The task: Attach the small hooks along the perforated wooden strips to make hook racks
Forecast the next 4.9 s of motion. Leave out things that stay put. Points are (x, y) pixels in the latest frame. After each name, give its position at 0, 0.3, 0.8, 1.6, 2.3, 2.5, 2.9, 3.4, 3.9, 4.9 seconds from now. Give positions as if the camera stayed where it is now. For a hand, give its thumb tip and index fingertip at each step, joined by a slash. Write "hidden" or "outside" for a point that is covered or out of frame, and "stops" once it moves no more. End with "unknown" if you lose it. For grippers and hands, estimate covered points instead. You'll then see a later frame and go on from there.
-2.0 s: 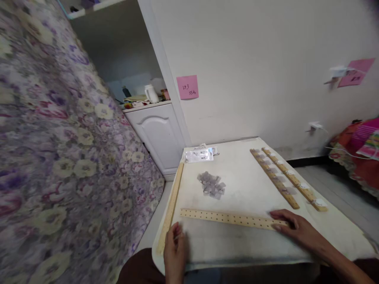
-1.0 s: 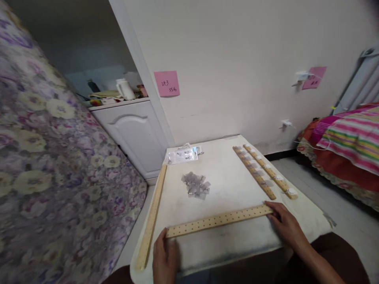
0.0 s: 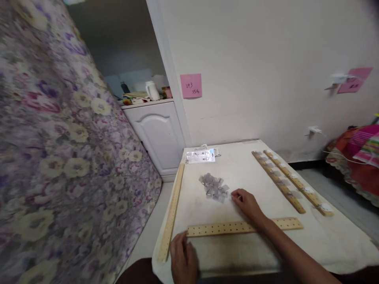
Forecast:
small clear adhesive hook: (225, 189) (224, 190) (232, 199) (207, 242) (203, 250) (200, 249) (201, 250) (196, 247) (181, 241) (178, 233)
left hand: (188, 244)/(187, 233) (187, 245)/(186, 235) (188, 244)/(187, 235) (206, 241)/(207, 246) (203, 245)/(201, 254) (202, 246)/(201, 254) (203, 246)/(205, 252) (199, 249)/(201, 250) (190, 249)/(190, 242) (187, 241)/(190, 239)
right hand: (235, 197)/(233, 196) (228, 194)/(227, 195) (234, 195)/(234, 200) (218, 239)/(214, 243) (214, 235)/(213, 233) (211, 236)/(210, 234) (208, 244)/(206, 234) (206, 230)/(204, 229) (195, 224)/(190, 225) (192, 223)/(188, 223)

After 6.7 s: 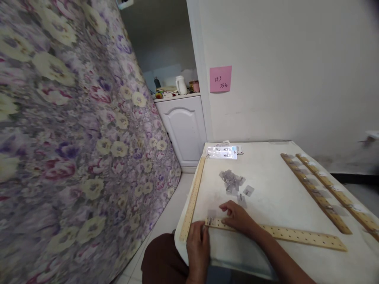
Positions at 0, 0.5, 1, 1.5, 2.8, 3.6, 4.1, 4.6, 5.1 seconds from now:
perforated wooden strip: (272, 231) (270, 231) (262, 227) stops
small clear adhesive hook: (242, 200) (242, 200) (242, 200) (239, 197) (216, 213) stops
left hand: (206, 228)/(206, 224) (203, 229)/(204, 225) (203, 229)/(204, 224) (203, 229)/(204, 224) (207, 238)/(213, 222) stops
right hand: (226, 222)/(221, 210) (252, 232)/(245, 223) (245, 213)/(245, 212) (242, 202)/(243, 199) (216, 208)/(213, 207) (218, 208)/(215, 208) (219, 208)/(215, 208) (217, 211)/(215, 208) (217, 214)/(215, 207)

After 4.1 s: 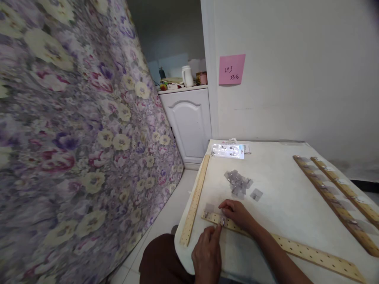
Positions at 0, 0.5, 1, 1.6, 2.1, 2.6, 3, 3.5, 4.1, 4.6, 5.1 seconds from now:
small clear adhesive hook: (256, 194) (256, 194) (256, 194) (256, 194) (256, 194) (256, 194) (256, 194) (256, 194) (256, 192) (254, 196) (241, 217)
left hand: (212, 242)/(220, 226) (213, 241)/(221, 226) (211, 242)/(220, 226) (211, 242)/(220, 225) (211, 242)/(220, 225) (212, 241)/(221, 225) (212, 241)/(221, 225) (211, 241)/(220, 225) (212, 240)/(219, 230) (229, 252)/(239, 241) (231, 250)/(239, 238)
right hand: (224, 211)/(220, 211) (222, 214)/(220, 210) (222, 218)/(220, 209) (222, 218)/(220, 209) (222, 218)/(221, 210) (223, 217)/(221, 209) (223, 217)/(221, 209) (223, 213)/(221, 205) (257, 192)/(259, 189) (260, 194)/(259, 195) (240, 217)/(240, 219)

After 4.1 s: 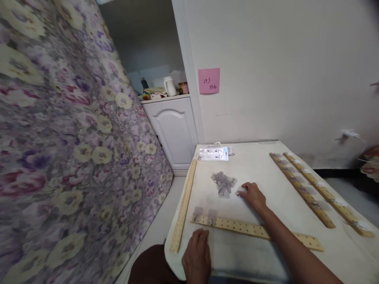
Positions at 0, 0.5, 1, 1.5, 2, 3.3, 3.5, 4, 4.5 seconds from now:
small clear adhesive hook: (240, 191) (238, 195) (227, 216) (226, 220) stops
left hand: (201, 245)/(208, 233) (217, 252)/(226, 240) (219, 250)/(226, 237) (220, 252)/(226, 230) (220, 250)/(226, 229) (220, 250)/(226, 230) (221, 249)/(226, 230) (220, 248)/(226, 230) (220, 246)/(227, 231)
right hand: (240, 191)/(243, 188) (242, 192)/(242, 194) (225, 217)/(225, 218) (226, 217)/(225, 218) (226, 217)/(226, 219) (227, 218)/(226, 218) (226, 221)/(225, 216) stops

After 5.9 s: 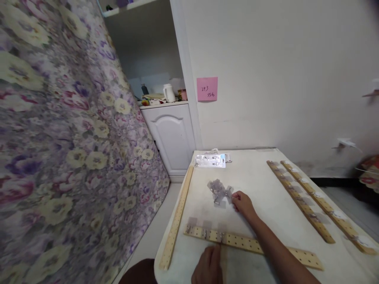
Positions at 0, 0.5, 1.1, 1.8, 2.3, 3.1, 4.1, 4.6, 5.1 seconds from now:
small clear adhesive hook: (230, 196) (245, 203) (248, 201) (251, 218) (248, 226) (246, 245) (241, 236) stops
right hand: (233, 198)/(233, 200) (247, 201)/(244, 203) (250, 200)/(249, 203) (246, 212)/(248, 215) (246, 223)/(243, 219) (244, 233)/(245, 235) (244, 228)/(244, 231) stops

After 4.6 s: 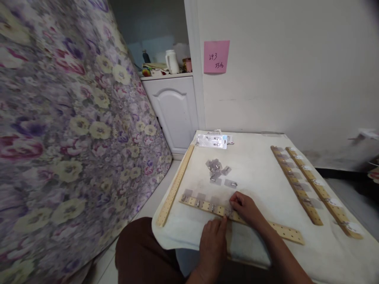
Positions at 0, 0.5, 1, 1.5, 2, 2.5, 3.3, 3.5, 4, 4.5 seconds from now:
perforated wooden strip: (236, 217) (236, 217) (236, 217) (236, 217) (236, 217) (236, 215) (230, 211) (230, 210) (227, 209) (227, 209)
small clear adhesive hook: (231, 184) (231, 184) (231, 184) (231, 184) (231, 184) (231, 184) (231, 184) (231, 184) (229, 182) (239, 193)
left hand: (218, 237)/(227, 218) (219, 235)/(227, 219) (219, 235)/(227, 218) (219, 235)/(227, 219) (217, 235)/(226, 219) (216, 234)/(224, 218) (217, 236)/(225, 230) (217, 236)/(225, 230) (220, 234)/(226, 232) (223, 234)/(229, 228)
right hand: (232, 203)/(233, 205) (232, 203)/(232, 205) (228, 209)/(230, 204) (228, 209)/(229, 202) (228, 209)/(229, 202) (245, 225)/(243, 214) (236, 220)/(235, 213) (236, 216)/(235, 206) (236, 186)/(236, 186) (243, 201)/(244, 202)

